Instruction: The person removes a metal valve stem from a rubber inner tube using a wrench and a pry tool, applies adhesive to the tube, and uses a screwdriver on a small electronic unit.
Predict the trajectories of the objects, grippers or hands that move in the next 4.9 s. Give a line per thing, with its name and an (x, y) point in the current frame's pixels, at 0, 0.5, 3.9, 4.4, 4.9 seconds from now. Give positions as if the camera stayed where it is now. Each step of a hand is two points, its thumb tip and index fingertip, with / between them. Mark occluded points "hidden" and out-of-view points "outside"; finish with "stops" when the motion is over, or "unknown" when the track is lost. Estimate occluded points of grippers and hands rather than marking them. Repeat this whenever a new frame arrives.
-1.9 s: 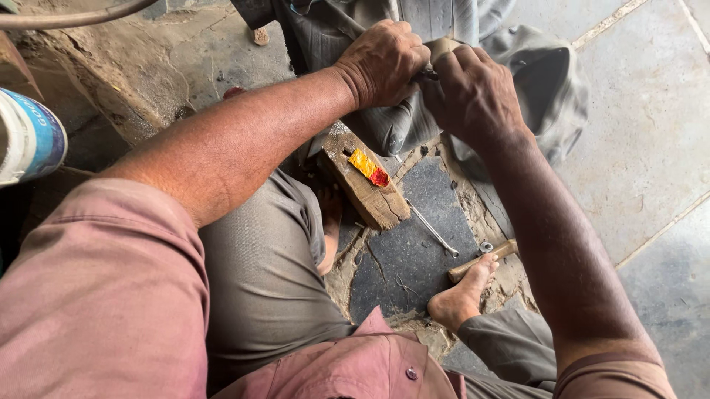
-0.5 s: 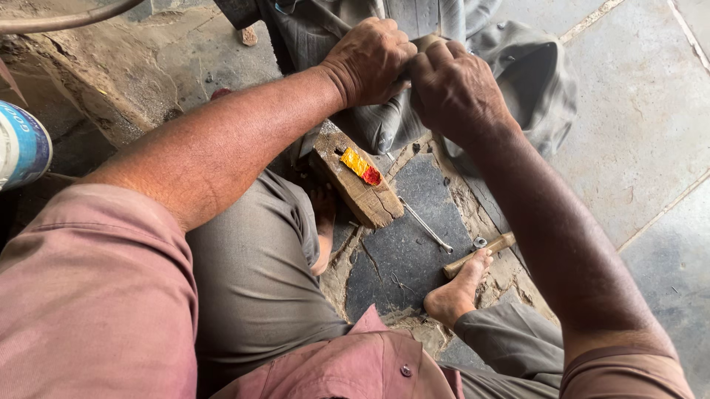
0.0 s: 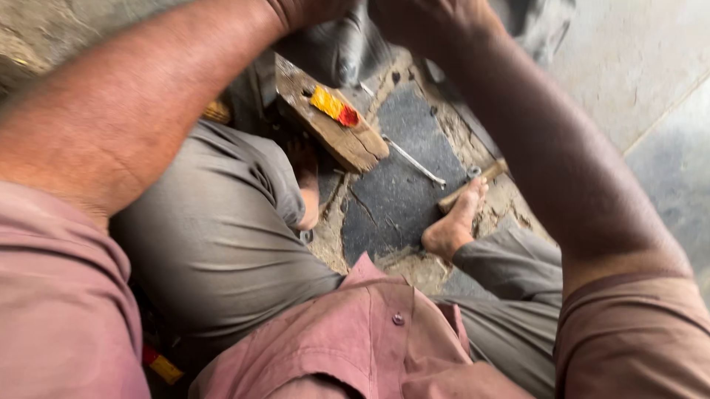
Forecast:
metal ring wrench: (414, 161) (414, 161) (376, 127) (386, 154) (443, 52)
grey rubber inner tube with metal valve stem: (346, 39) (351, 47) (378, 42) stops
right hand: (387, 3)/(400, 12) outside (387, 138)/(366, 128) (394, 150)/(371, 139) (447, 73)/(436, 74)

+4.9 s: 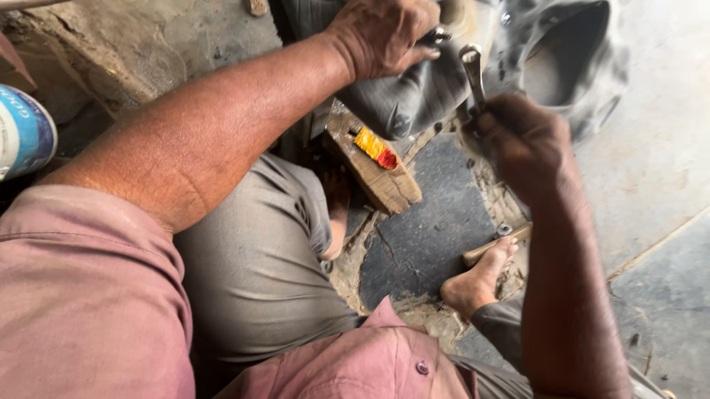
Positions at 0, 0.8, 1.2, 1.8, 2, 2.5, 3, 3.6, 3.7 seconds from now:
metal ring wrench: (479, 98) (486, 33) (466, 64) (440, 104) (431, 96) (440, 106) (483, 79) (459, 13) (477, 9)
grey rubber inner tube with metal valve stem: (416, 75) (407, 79) (409, 80) (414, 74) (416, 70) (414, 57) (414, 75) stops
left hand: (437, 55)/(420, 12) (430, 63)/(413, 39) (432, 64)/(413, 37) (429, 55)/(403, 30) (432, 54)/(407, 28) (435, 57)/(410, 31) stops
right hand: (482, 119)/(470, 119) (534, 29)/(527, 18) unknown

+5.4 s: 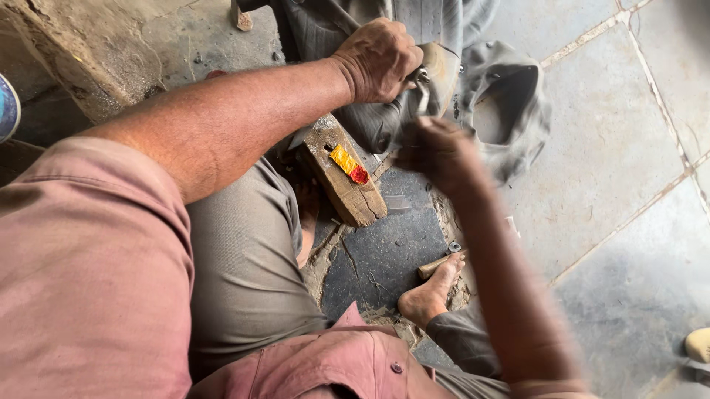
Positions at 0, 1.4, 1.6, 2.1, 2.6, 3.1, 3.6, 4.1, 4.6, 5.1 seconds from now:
metal ring wrench: (422, 115) (425, 57) (460, 77) (423, 115) (431, 68) (424, 69) (448, 54) (428, 113) (439, 110) (422, 73)
left hand: (409, 72)/(396, 60) (412, 84)/(394, 64) (410, 82)/(392, 62) (416, 79)/(399, 60) (414, 86)/(393, 66) (412, 85)/(396, 63) (410, 90)/(394, 64) (413, 77)/(394, 62) (415, 85)/(395, 66) (411, 85)/(390, 67)
right hand: (420, 116)/(412, 121) (447, 46)/(440, 40) (456, 74)/(459, 67) (426, 114)/(412, 123) (449, 48)/(448, 44) (446, 50)/(433, 45) (453, 55)/(463, 40) (431, 115)/(422, 132) (439, 117)/(435, 129) (438, 48)/(443, 46)

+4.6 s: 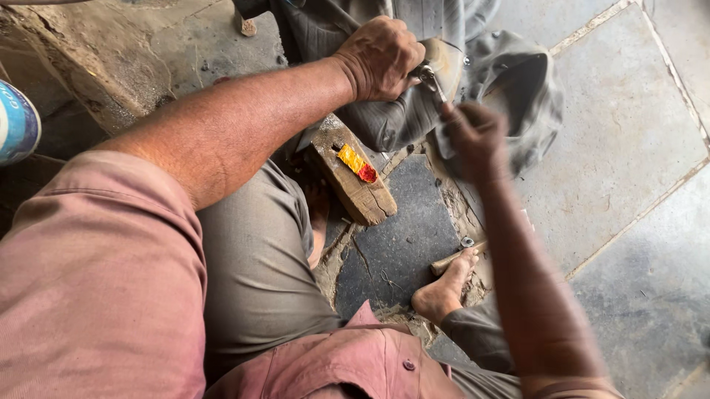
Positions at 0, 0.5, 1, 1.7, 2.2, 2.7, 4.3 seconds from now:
metal ring wrench: (446, 104) (427, 67) (461, 77) (458, 95) (430, 61) (428, 112) (463, 34)
right hand: (445, 108)/(443, 121) (440, 39)/(445, 37) (456, 76)/(463, 71) (457, 99)/(468, 100) (449, 36)/(453, 29) (429, 112)/(420, 131) (492, 29)/(507, 13)

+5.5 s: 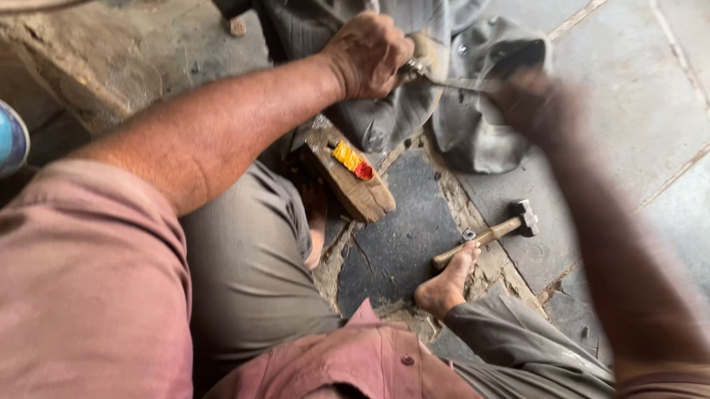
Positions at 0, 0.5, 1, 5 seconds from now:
metal ring wrench: (466, 89) hidden hidden (483, 56)
left hand: (408, 70)/(390, 57) (412, 77)/(390, 56) (416, 75)/(399, 49) (416, 83)/(400, 66)

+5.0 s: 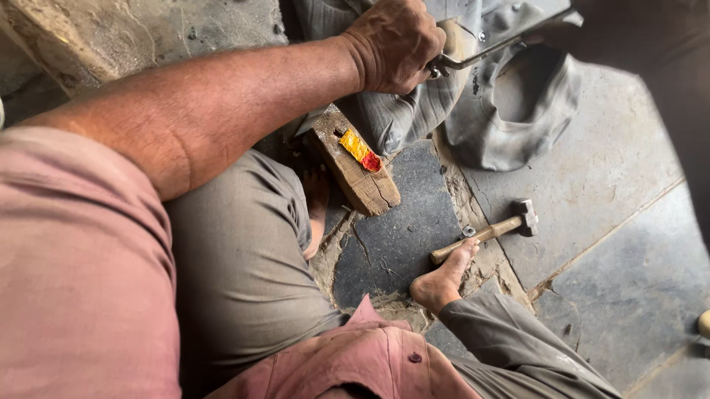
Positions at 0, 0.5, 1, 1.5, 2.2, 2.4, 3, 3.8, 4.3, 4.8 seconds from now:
metal ring wrench: (505, 43) (469, 107) (420, 115) (428, 126) (486, 152) (526, 95) (496, 54) (530, 117) (501, 131) (493, 108)
grey rubber inner tube with metal valve stem: (408, 93) (409, 96) (405, 86) (408, 94) (412, 83) (414, 80) (387, 70) (406, 81) stops
left hand: (430, 70)/(413, 50) (429, 69)/(418, 44) (426, 62)/(414, 38) (432, 61)/(422, 40) (426, 73)/(445, 28) (436, 59)/(444, 33) (439, 37)/(437, 26) (425, 66)/(426, 29) (430, 57)/(412, 35) (438, 71)/(419, 35)
right hand: (530, 35)/(556, 14) (472, 120)/(479, 151) (422, 131)/(393, 180) (428, 150)/(404, 179) (483, 146)/(470, 140) (458, 99)/(460, 81) (440, 50)/(440, 52) (500, 135)/(487, 127) (507, 142)/(489, 121) (499, 135)/(486, 127)

